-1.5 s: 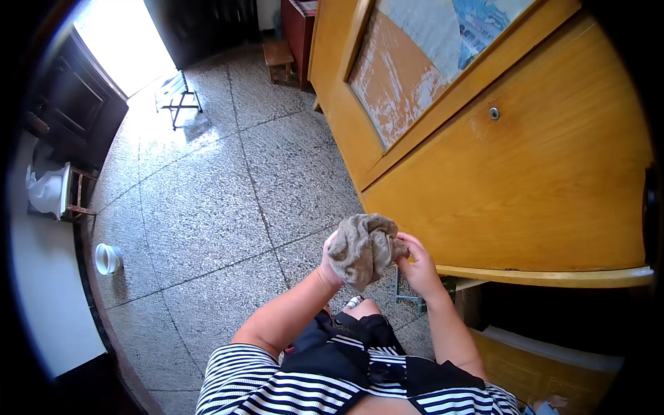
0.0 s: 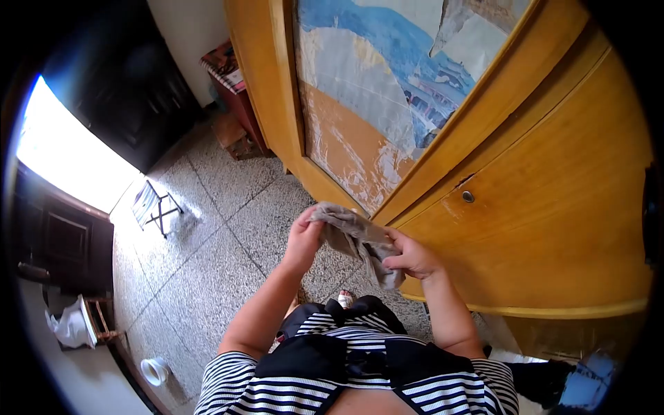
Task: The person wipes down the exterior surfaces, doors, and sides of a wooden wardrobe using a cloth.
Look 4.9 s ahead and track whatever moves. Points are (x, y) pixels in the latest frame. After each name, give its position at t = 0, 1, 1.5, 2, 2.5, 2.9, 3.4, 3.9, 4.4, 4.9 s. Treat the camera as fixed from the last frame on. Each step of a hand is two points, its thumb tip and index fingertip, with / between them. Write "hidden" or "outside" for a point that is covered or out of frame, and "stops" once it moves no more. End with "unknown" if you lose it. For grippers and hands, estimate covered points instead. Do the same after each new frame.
grey cleaning cloth: (359, 240) (317, 186) (326, 216) (329, 273) (360, 268) (408, 263) (555, 60) (419, 185) (457, 122) (402, 207)
left hand: (318, 211)/(331, 208) (259, 237)/(271, 232) (324, 243)/(334, 218) (364, 260)/(363, 258) (360, 247)/(361, 258) (310, 234)/(319, 238) (273, 246)/(282, 246) (234, 257)/(241, 256) (218, 278)/(222, 276) (228, 278)/(232, 277)
right hand: (383, 259)/(374, 231) (354, 161)/(346, 138) (360, 187)/(364, 151) (371, 275)/(382, 259) (358, 278)/(368, 267) (453, 262)/(432, 240) (517, 67)/(552, 37) (400, 188)/(402, 168) (437, 130)/(449, 113) (386, 201)/(378, 190)

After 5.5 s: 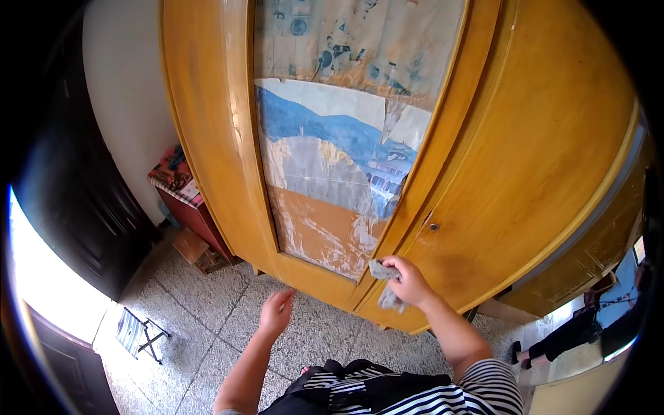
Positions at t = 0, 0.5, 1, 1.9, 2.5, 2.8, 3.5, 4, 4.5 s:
grey cleaning cloth: (387, 282) (436, 333) (436, 340) (426, 344) (425, 349) (424, 346) (405, 316) (467, 187) (492, 39)
left hand: (290, 299)/(293, 293) (396, 202)/(403, 187) (396, 199)/(399, 185) (393, 207)/(399, 185) (396, 212)/(400, 194) (375, 224)/(376, 213) (308, 323)/(310, 318) (273, 328)/(275, 322) (269, 323)/(270, 317)
right hand: (391, 278)/(385, 265) (445, 328)/(446, 314) (446, 336)/(446, 321) (436, 340)/(435, 325) (437, 342)/(436, 329) (435, 341)/(437, 325) (411, 293)/(399, 288) (468, 167)/(474, 146) (476, 23)/(485, 6)

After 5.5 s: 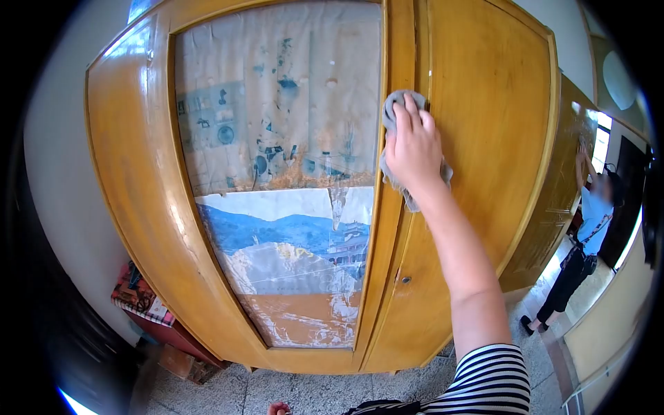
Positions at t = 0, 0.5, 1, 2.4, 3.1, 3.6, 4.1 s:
grey cleaning cloth: (409, 140) (405, 111) (392, 47) (184, 37) (167, 52) (155, 107) (151, 158)
left hand: (280, 408)/(281, 405) (279, 414)/(281, 410) (276, 397)/(279, 393) (187, 293)/(188, 281) (220, 276)/(216, 263) (209, 302)/(206, 285) (207, 298)/(199, 281)
right hand: (395, 128)/(398, 103) (397, 89)/(403, 66) (376, 13)/outside (161, 25)/(165, 5) (138, 45)/(146, 29) (138, 67)/(147, 57) (155, 161)/(148, 154)

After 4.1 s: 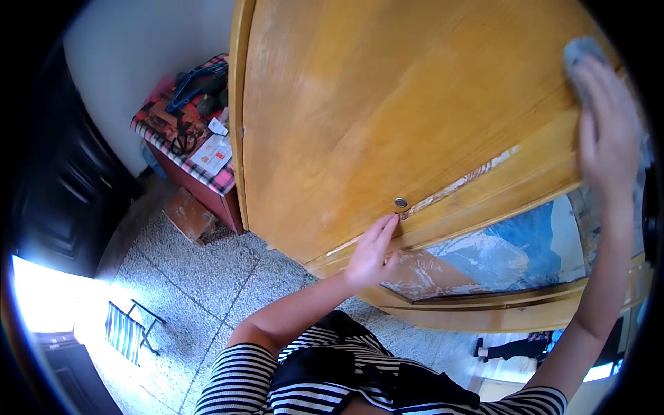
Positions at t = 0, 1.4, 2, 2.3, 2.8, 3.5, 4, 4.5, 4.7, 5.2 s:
grey cleaning cloth: (589, 78) hidden (573, 153) (560, 129) (457, 216) (450, 229) (630, 147) (558, 188) (471, 249) (395, 329)
left hand: (394, 249)/(397, 220) (413, 248)/(394, 220) (415, 259)/(409, 230) (410, 266)/(406, 230) (360, 293)/(363, 259) (311, 316)/(314, 290) (313, 313)/(319, 290) (332, 318)/(342, 298) (344, 326)/(356, 307) (384, 339)/(384, 316)
right hand: (600, 105)/(593, 68) (544, 153)/(540, 127) (570, 168)/(575, 136) (557, 143)/(550, 110) (423, 210)/(417, 193) (425, 238)/(419, 220) unknown

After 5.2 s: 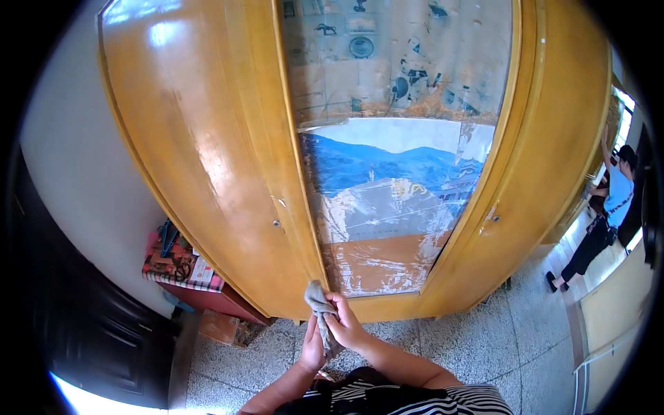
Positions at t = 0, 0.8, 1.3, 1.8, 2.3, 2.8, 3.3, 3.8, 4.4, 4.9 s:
grey cleaning cloth: (320, 308) (240, 214) (159, 148) (135, 33) (118, 122) (109, 90) (105, 81) (110, 27) (100, 54) (118, 139)
left hand: (318, 320)/(318, 305) (224, 311)/(222, 298) (180, 305)/(181, 298) (173, 292)/(174, 288) (188, 279)/(190, 276) (187, 281)/(189, 276) (184, 281)/(187, 277) (165, 270)/(169, 267) (159, 282)/(161, 278) (166, 293)/(167, 289)
right hand: (322, 315)/(323, 293) (238, 220)/(249, 194) (165, 165)/(149, 153) (111, 32)/(113, 14) (123, 137)/(110, 138) (104, 97)/(94, 94) (97, 85)/(89, 81) unknown

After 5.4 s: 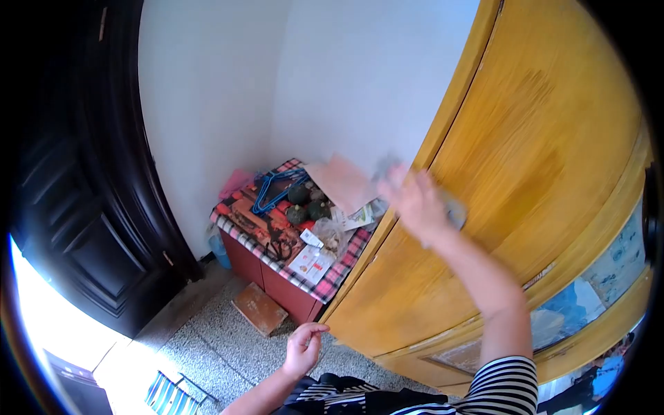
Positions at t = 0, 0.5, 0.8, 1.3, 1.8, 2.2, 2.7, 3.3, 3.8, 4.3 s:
grey cleaning cloth: (420, 195) (400, 213) (367, 276) (433, 214) (380, 301) (436, 317) (459, 339) (415, 338) (414, 355) (402, 359)
left hand: (316, 334)/(325, 329) (322, 334)/(328, 330) (307, 351)/(314, 346) (321, 356)/(328, 352) (355, 348)/(362, 343) (406, 342)/(411, 327) (438, 348)/(440, 337) (400, 315)/(405, 313) (426, 344)/(430, 343) (407, 330)/(412, 326)
right hand: (405, 198)/(385, 178) (387, 220)/(369, 201) (347, 281)/(335, 271) (421, 221)/(413, 199) (385, 307)/(377, 294) (457, 318)/(447, 305) (478, 342)/(475, 328) (435, 353)/(439, 346) (411, 369)/(429, 359) (401, 350)/(399, 346)

